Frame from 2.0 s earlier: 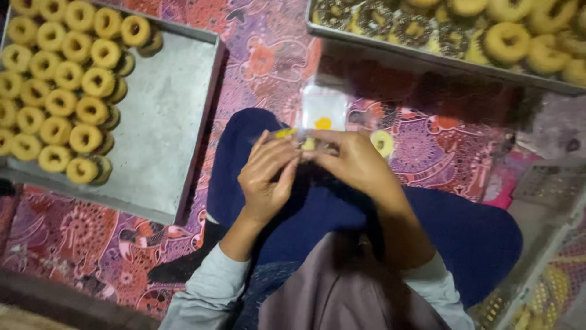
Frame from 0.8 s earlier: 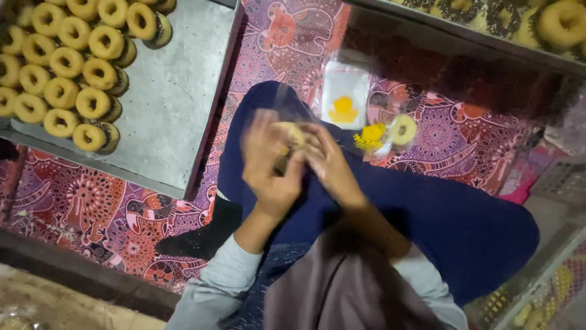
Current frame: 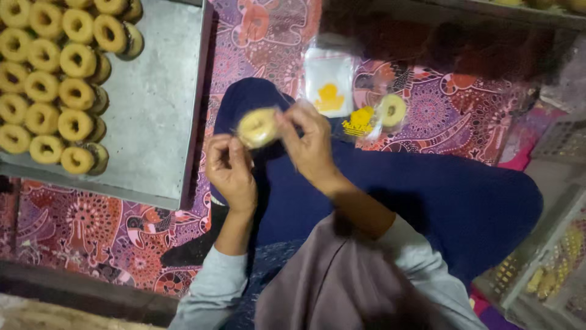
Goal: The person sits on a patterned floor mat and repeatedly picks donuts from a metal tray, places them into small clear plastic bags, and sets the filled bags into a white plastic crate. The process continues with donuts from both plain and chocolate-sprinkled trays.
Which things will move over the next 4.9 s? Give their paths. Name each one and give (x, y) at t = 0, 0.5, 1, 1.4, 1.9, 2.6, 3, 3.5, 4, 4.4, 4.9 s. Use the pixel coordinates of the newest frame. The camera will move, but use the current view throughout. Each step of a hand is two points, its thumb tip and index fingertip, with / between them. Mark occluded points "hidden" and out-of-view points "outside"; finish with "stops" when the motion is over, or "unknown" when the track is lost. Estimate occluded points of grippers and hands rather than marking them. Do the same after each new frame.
sprinkled donut in clear bag: (259, 127) (432, 93) (395, 110) (390, 106) (462, 145) (582, 297) outside hidden hidden hidden hidden
bagged donut: (392, 111) (392, 111) (389, 115) (386, 119) (439, 156) (557, 289) hidden hidden hidden hidden hidden
clear plastic bag with yellow logo: (361, 120) (375, 119) (326, 66) (316, 59) (316, 59) (328, 61) (339, 97) (357, 101) (416, 130) (420, 157) (403, 132)
left hand: (235, 138)/(239, 147) (376, 145)/(369, 104) (371, 107)/(364, 88) (378, 113)/(371, 119) (380, 98)/(365, 72) (328, 78)/(334, 74) (327, 79)/(326, 74) (353, 93)/(343, 72) (398, 117)/(392, 112) (386, 105)/(390, 100) (397, 120)/(398, 115)
right hand: (282, 118)/(289, 125) (434, 91)/(427, 89) (403, 101)/(407, 98) (392, 102)/(407, 90) (463, 145)/(460, 122) (575, 284)/outside (544, 259)/(550, 262) outside (416, 118)/(416, 107) (417, 116)/(412, 111) (418, 123)/(413, 116)

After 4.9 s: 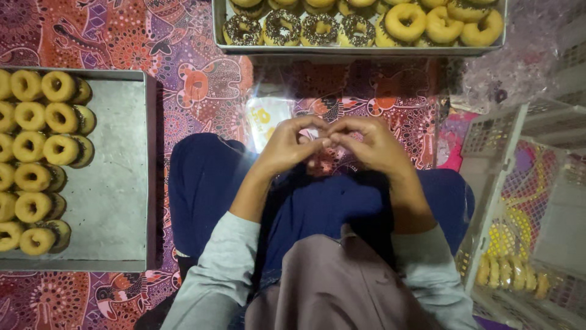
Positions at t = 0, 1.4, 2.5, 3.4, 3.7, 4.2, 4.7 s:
clear plastic bag with yellow logo: (320, 147) (329, 149) (293, 104) (279, 91) (285, 93) (269, 121) (227, 192)
chocolate-sprinkled donut: (405, 22) (405, 22) (400, 25) (295, 105) (290, 100) (269, 123) (224, 201)
left hand: (322, 138)/(322, 134) (327, 120)/(330, 118) (265, 73)/(275, 76) (265, 96)/(306, 74) (316, 135)/(272, 113) (300, 182)/(290, 150) (215, 173)/(220, 169)
right hand: (334, 137)/(330, 133) (350, 123)/(349, 117) (388, 40)/outside (293, 128)/(309, 93) (305, 123)/(315, 91) (296, 144)/(294, 111) (228, 193)/(228, 189)

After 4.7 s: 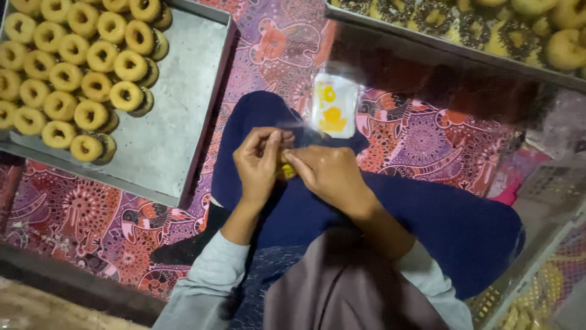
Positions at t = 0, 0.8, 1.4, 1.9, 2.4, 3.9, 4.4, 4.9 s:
clear plastic bag with yellow logo: (288, 158) (282, 153) (275, 177) (273, 146) (343, 123) (394, 125) stops
chocolate-sprinkled donut: (287, 165) (281, 154) (272, 184) (273, 147) (343, 123) (394, 125) stops
clear plastic bag with yellow logo: hidden hidden (333, 100) (333, 100) (333, 100) (386, 95) (389, 120) (390, 98)
left hand: (277, 136)/(281, 134) (289, 148)/(276, 127) (263, 151)/(268, 155) (249, 142)/(251, 145) (326, 129)/(320, 127) (390, 117)/(394, 101) (387, 110)/(390, 110) (391, 89)/(391, 82)
right hand: (291, 159)/(290, 155) (303, 160)/(294, 141) (300, 157)/(304, 140) (299, 142)/(300, 144) (350, 124)/(352, 116) (407, 100)/(408, 92) (413, 113)/(423, 85) (451, 107)/(468, 86)

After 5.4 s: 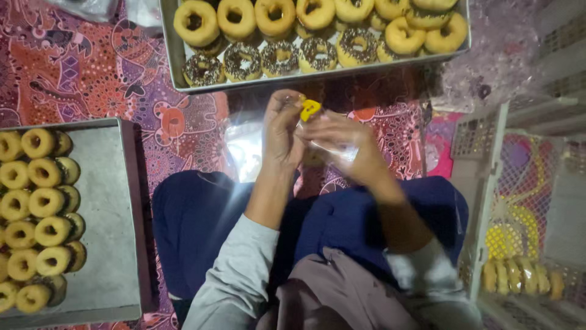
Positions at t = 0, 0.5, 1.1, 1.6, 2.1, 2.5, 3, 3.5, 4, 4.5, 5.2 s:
clear plastic bag with yellow logo: (320, 126) (290, 105) (283, 126) (278, 125) (234, 214) (218, 239) (217, 214) (213, 216) (261, 183) (307, 146) (310, 151)
chocolate-sprinkled donut: (428, 16) (423, 14) (289, 138) (278, 131) (230, 225) (214, 244) (221, 222) (211, 220) (260, 184) (306, 146) (310, 151)
clear plastic bag with yellow logo: hidden hidden hidden (240, 159) (240, 159) (240, 159) (240, 159) (240, 159) (240, 159) (256, 154) (266, 147)
left hand: (302, 99)/(293, 84) (265, 90)/(266, 78) (235, 112)/(260, 88) (308, 168)/(306, 156) (214, 217)/(218, 210) (210, 221)/(210, 212) (217, 228)/(214, 216) (186, 222)/(197, 225) (240, 197)/(239, 198) (259, 152)/(260, 149) (281, 156)/(282, 149)
right hand: (320, 144)/(314, 131) (415, 2)/outside (290, 157)/(304, 120) (301, 140)/(301, 110) (239, 208)/(247, 201) (213, 231)/(198, 222) (240, 229)/(229, 204) (228, 196)/(227, 198) (266, 172)/(274, 154) (298, 137)/(310, 120) (286, 143)/(281, 121)

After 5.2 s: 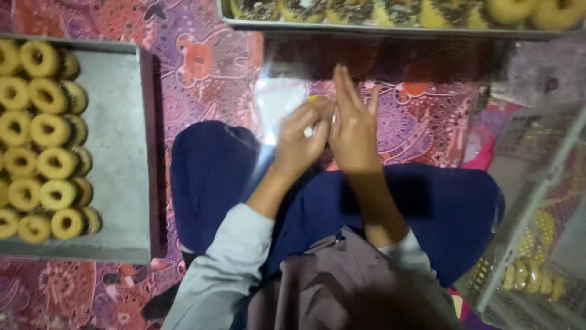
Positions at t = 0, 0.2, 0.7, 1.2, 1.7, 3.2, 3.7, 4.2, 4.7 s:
clear plastic bag with yellow logo: (316, 106) (326, 116) (339, 107) (353, 122) (359, 92) (321, 93) (248, 190) (229, 213) (228, 186)
chocolate-sprinkled donut: outside outside outside outside outside (329, 140) (221, 244) (189, 267) (201, 240)
left hand: (324, 119)/(328, 111) (317, 110)/(319, 103) (330, 111)/(329, 105) (338, 114)/(335, 112) (336, 104)/(310, 71) (339, 158)/(302, 103) (236, 184)/(239, 180) (225, 180)/(226, 171) (222, 191)/(211, 176)
right hand: (333, 105)/(334, 77) (348, 121)/(363, 88) (360, 124)/(383, 95) (387, 110)/(397, 94) (352, 129)/(361, 103) (333, 121)/(354, 74) (272, 174)/(277, 164) (232, 196)/(214, 183) (258, 196)/(249, 163)

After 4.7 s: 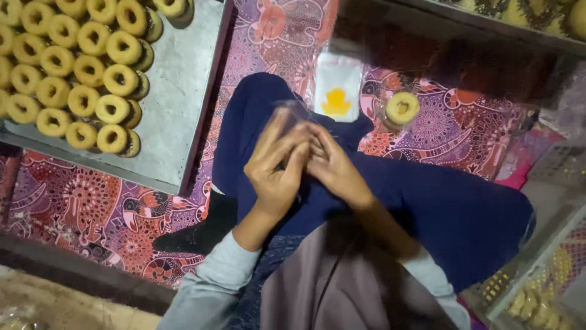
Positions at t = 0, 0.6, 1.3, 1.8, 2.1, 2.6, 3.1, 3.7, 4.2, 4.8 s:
clear plastic bag with yellow logo: (402, 107) (402, 107) (407, 123) hidden hidden hidden hidden hidden hidden hidden
chocolate-sprinkled donut: (402, 107) (402, 107) (407, 123) hidden hidden hidden hidden hidden hidden hidden
clear plastic bag with yellow logo: (297, 133) (280, 123) (413, 113) (395, 124) (420, 118) outside hidden hidden hidden hidden
chocolate-sprinkled donut: (300, 147) (285, 123) (417, 111) (402, 120) (440, 117) outside hidden hidden hidden hidden
clear plastic bag with yellow logo: (337, 87) (337, 87) (337, 87) (337, 87) (337, 87) (339, 86) (414, 100) (401, 107) (417, 63) (365, 76)
left hand: (287, 138)/(280, 122) (259, 137)/(262, 141) (407, 105)/(388, 94) (389, 121)/(379, 125) (396, 115)/(408, 119) (334, 59)/(322, 62) (395, 112)/(411, 98) (365, 76)/(368, 62) (407, 94)/(404, 67) (356, 51)/(360, 52)
right hand: (308, 159)/(304, 128) (308, 124)/(310, 128) (422, 107)/(425, 109) (413, 106)/(403, 112) (425, 123)/(443, 108) (582, 265)/outside (488, 152)/(534, 128) (396, 108)/(407, 98) (407, 89)/(423, 56) (570, 28)/outside

